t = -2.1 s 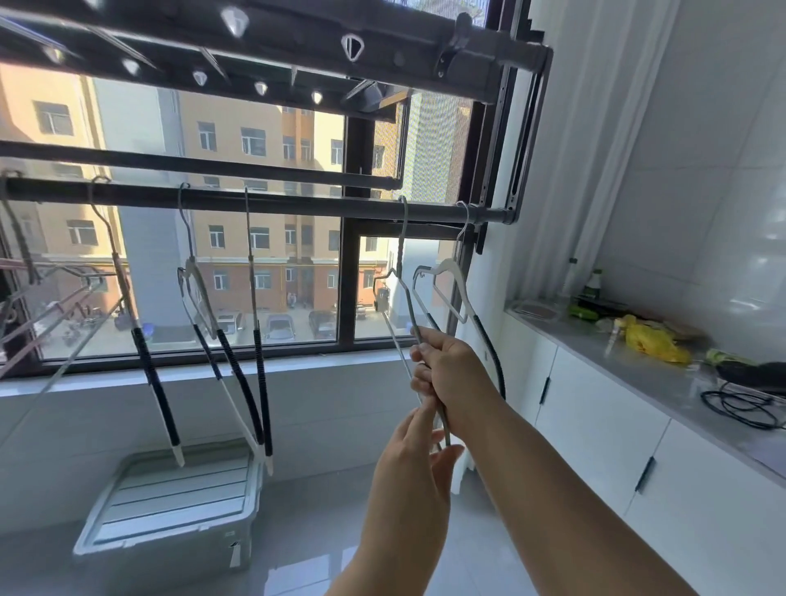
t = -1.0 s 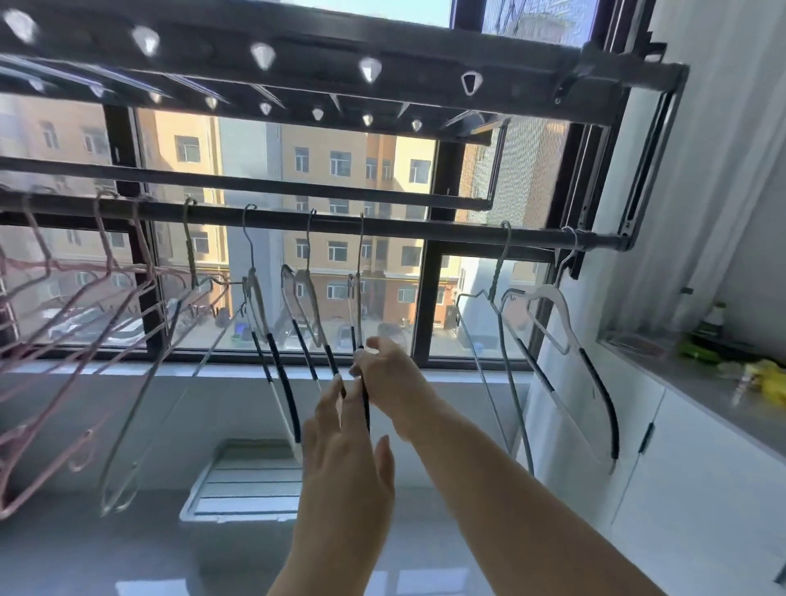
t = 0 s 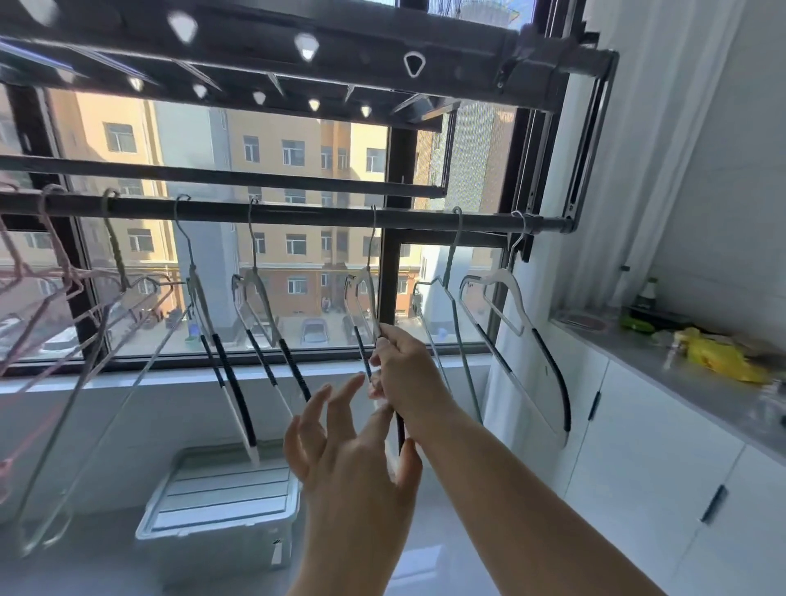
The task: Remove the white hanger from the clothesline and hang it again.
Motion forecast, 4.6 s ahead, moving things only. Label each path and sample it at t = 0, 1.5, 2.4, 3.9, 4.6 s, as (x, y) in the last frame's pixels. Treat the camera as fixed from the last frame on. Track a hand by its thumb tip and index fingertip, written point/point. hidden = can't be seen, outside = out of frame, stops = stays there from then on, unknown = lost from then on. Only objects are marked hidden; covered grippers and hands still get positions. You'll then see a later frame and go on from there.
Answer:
white hanger with black pads: (375, 329) (362, 343) stops
white hanger with black pads: (270, 338) (286, 324) (293, 347) stops
white hanger with black pads: (219, 356) (219, 356) (219, 356) (219, 356) (237, 331)
left hand: (415, 456)/(394, 408) (339, 425)/(324, 382) (386, 438)/(277, 377) (350, 429)/(300, 346) (278, 448)/(250, 383)
right hand: (379, 337)/(366, 322) (308, 360)/(300, 334) (373, 359)/(389, 322) (343, 328)/(360, 291) (258, 372)/(234, 369)

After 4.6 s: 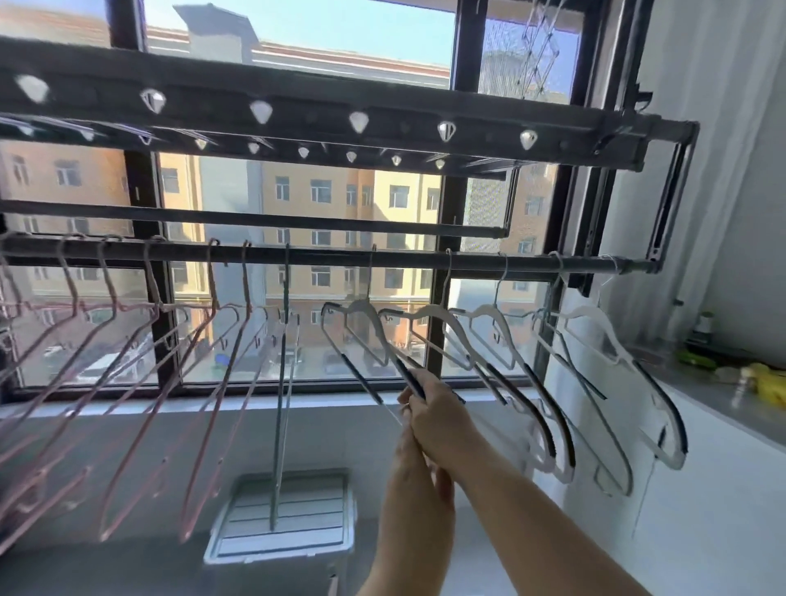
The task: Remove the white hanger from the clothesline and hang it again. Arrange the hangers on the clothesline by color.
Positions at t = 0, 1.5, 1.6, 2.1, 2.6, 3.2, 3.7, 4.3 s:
white hanger with black pads: (383, 359) (415, 378) stops
green wire hanger: (284, 393) (316, 378) (319, 378) (344, 377) (313, 387) stops
pink wire hanger: (227, 399) (227, 399) (227, 399) (227, 399) (227, 399) (266, 390) (271, 393) (267, 396)
pink wire hanger: (172, 399) (172, 399) (172, 399) (172, 399) (172, 399) (167, 379) (165, 382) (191, 401)
left hand: (445, 461)/(413, 404) (341, 478)/(325, 425) (350, 477)/(330, 419) (381, 468)/(346, 409) (203, 476)/(189, 406) (162, 458)/(154, 399) (151, 460)/(147, 399) (168, 502)/(173, 460)
right hand: (415, 395)/(397, 391) (306, 382)/(308, 358) (314, 381)/(314, 357) (343, 385)/(331, 372) (256, 379)/(276, 337) (264, 375)/(268, 356) (270, 370)/(279, 358) (188, 380)/(200, 379)

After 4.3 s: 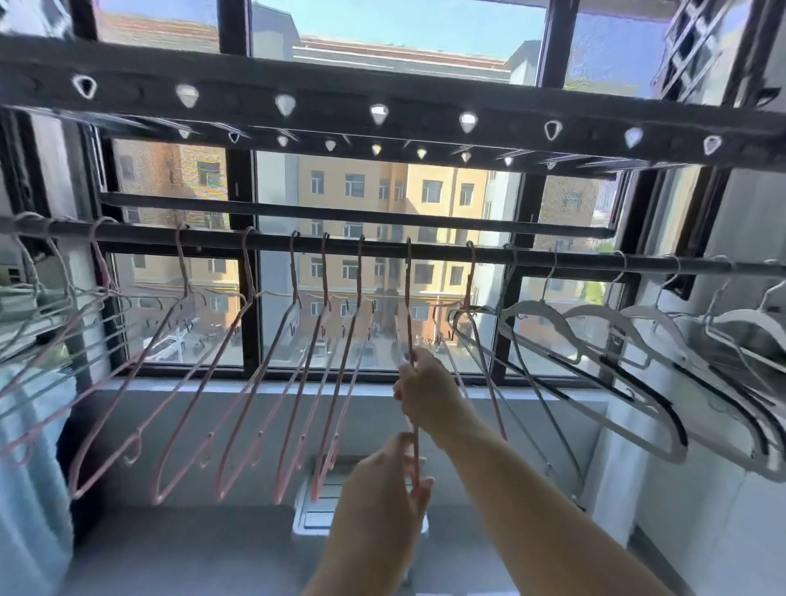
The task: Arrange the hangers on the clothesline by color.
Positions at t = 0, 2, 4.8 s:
pink wire hanger: (411, 381) (432, 389) (432, 389)
pink wire hanger: (344, 381) (365, 345) (370, 387)
pink wire hanger: (209, 387) (209, 387) (189, 372)
pink wire hanger: (135, 381) (135, 381) (71, 360)
left hand: (435, 464)/(427, 430) (352, 449)/(335, 391) (41, 395)/(68, 389)
right hand: (405, 362)/(401, 362) (338, 366)/(368, 335) (156, 371)/(164, 336)

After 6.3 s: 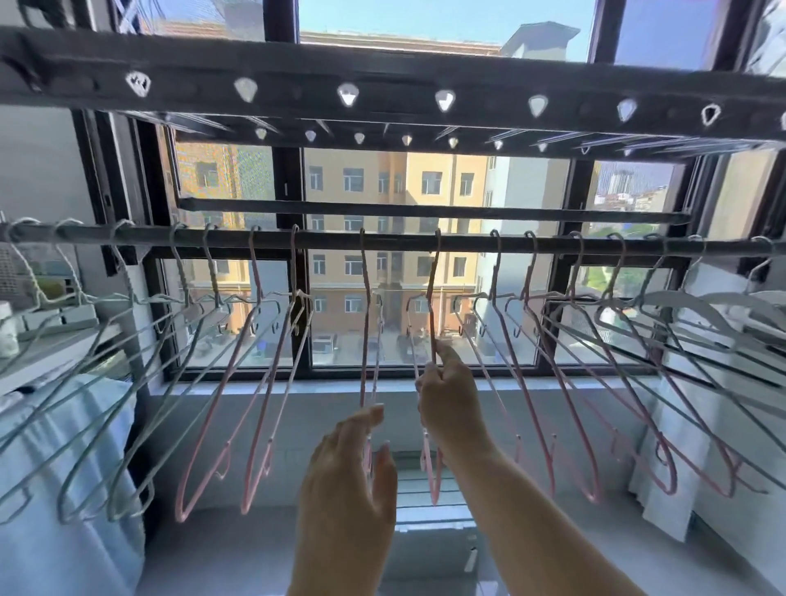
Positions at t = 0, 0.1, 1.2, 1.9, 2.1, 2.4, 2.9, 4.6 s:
pink wire hanger: (367, 375) (367, 355) (367, 355) (367, 355) (359, 328) (365, 347) (383, 365) (324, 366)
pink wire hanger: (275, 387) (275, 387) (275, 387) (330, 357) (325, 357) (311, 375) (312, 381) (335, 372)
pink wire hanger: (224, 393) (224, 393) (224, 393) (224, 393) (224, 393) (224, 393) (224, 393) (245, 389)
left hand: (394, 451)/(392, 408) (425, 453)/(415, 408) (121, 451)/(106, 410) (291, 437)/(282, 377) (355, 466)/(336, 407) (336, 467)/(333, 458) (329, 464)/(327, 478) (245, 481)/(241, 419)
right hand: (429, 363)/(427, 335) (429, 360)/(427, 332) (271, 361)/(269, 310) (338, 347)/(331, 324) (334, 345)/(341, 326) (342, 351)/(361, 331) (384, 346)/(379, 312) (246, 361)/(273, 336)

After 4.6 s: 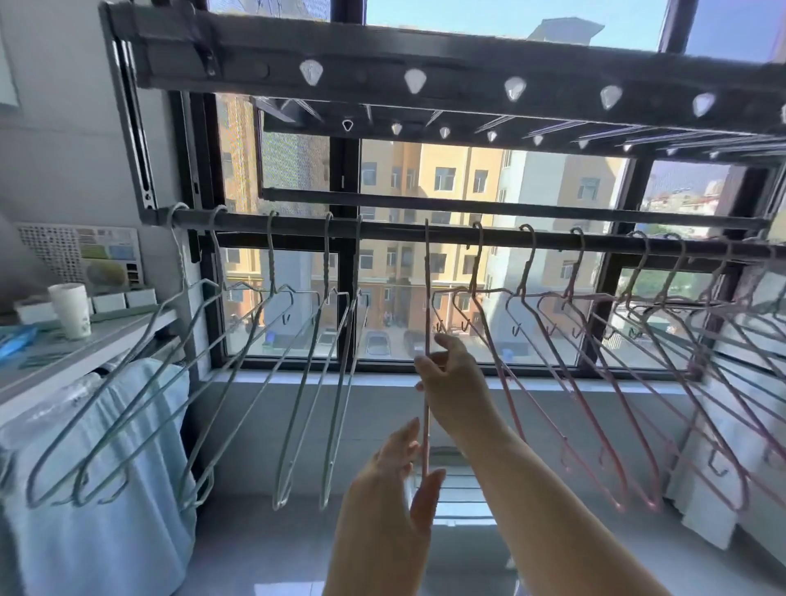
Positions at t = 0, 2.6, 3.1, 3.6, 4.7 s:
pink wire hanger: (426, 381) (420, 367) stops
green wire hanger: (305, 387) (315, 344) (279, 335) stops
green wire hanger: (236, 387) (236, 387) (254, 373) (270, 370) (254, 375)
green wire hanger: (160, 387) (160, 387) (160, 387) (160, 387) (206, 369)
right hand: (414, 354)/(426, 330) (307, 364)/(321, 336) (249, 377)/(238, 337) (258, 377)/(262, 349) (187, 374)/(196, 346)

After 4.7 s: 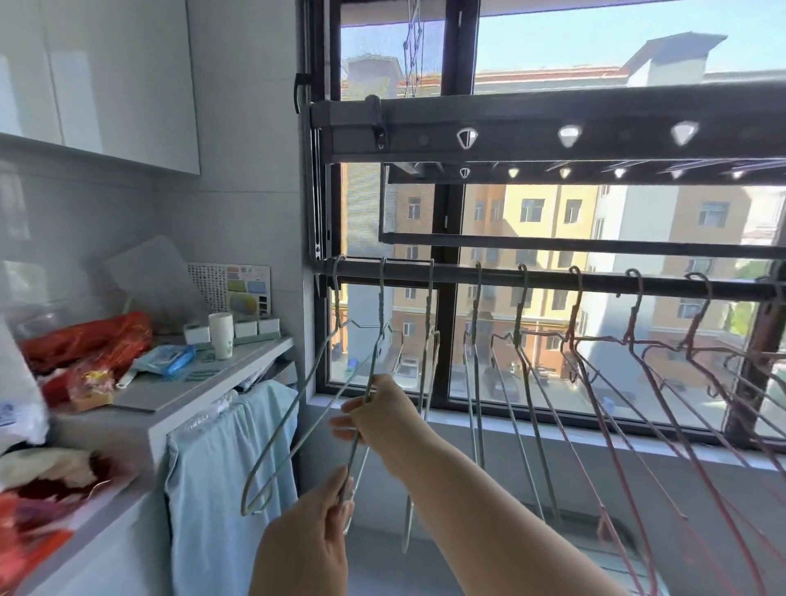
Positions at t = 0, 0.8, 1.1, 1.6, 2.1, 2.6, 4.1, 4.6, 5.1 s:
pink wire hanger: (663, 442) (663, 442) (663, 442) (663, 442) (663, 442) (663, 442) (676, 435) (689, 437) (678, 442)
pink wire hanger: (596, 442) (596, 442) (596, 442) (596, 442) (596, 442) (596, 442) (640, 443) (636, 436) (623, 425)
green wire hanger: (526, 424) (526, 424) (526, 424) (533, 422) (537, 419) (545, 431) stops
green wire hanger: (474, 406) (474, 406) (474, 406) (484, 416) (485, 412) (495, 429) stops
left hand: (346, 504)/(353, 471) (368, 495)/(360, 457) (503, 508)/(488, 437) (475, 506)/(471, 448) (481, 502)/(481, 445) (555, 551)/(558, 475) (689, 541)/(646, 463) (671, 538)/(639, 465) (687, 549)/(682, 479)
right hand: (351, 408)/(355, 382) (438, 401)/(444, 349) (523, 436)/(530, 390) (510, 447)/(506, 423) (530, 449)/(519, 416) (539, 447)/(558, 407) (680, 445)/(655, 415) (696, 449)/(671, 422) (699, 463)/(696, 428)

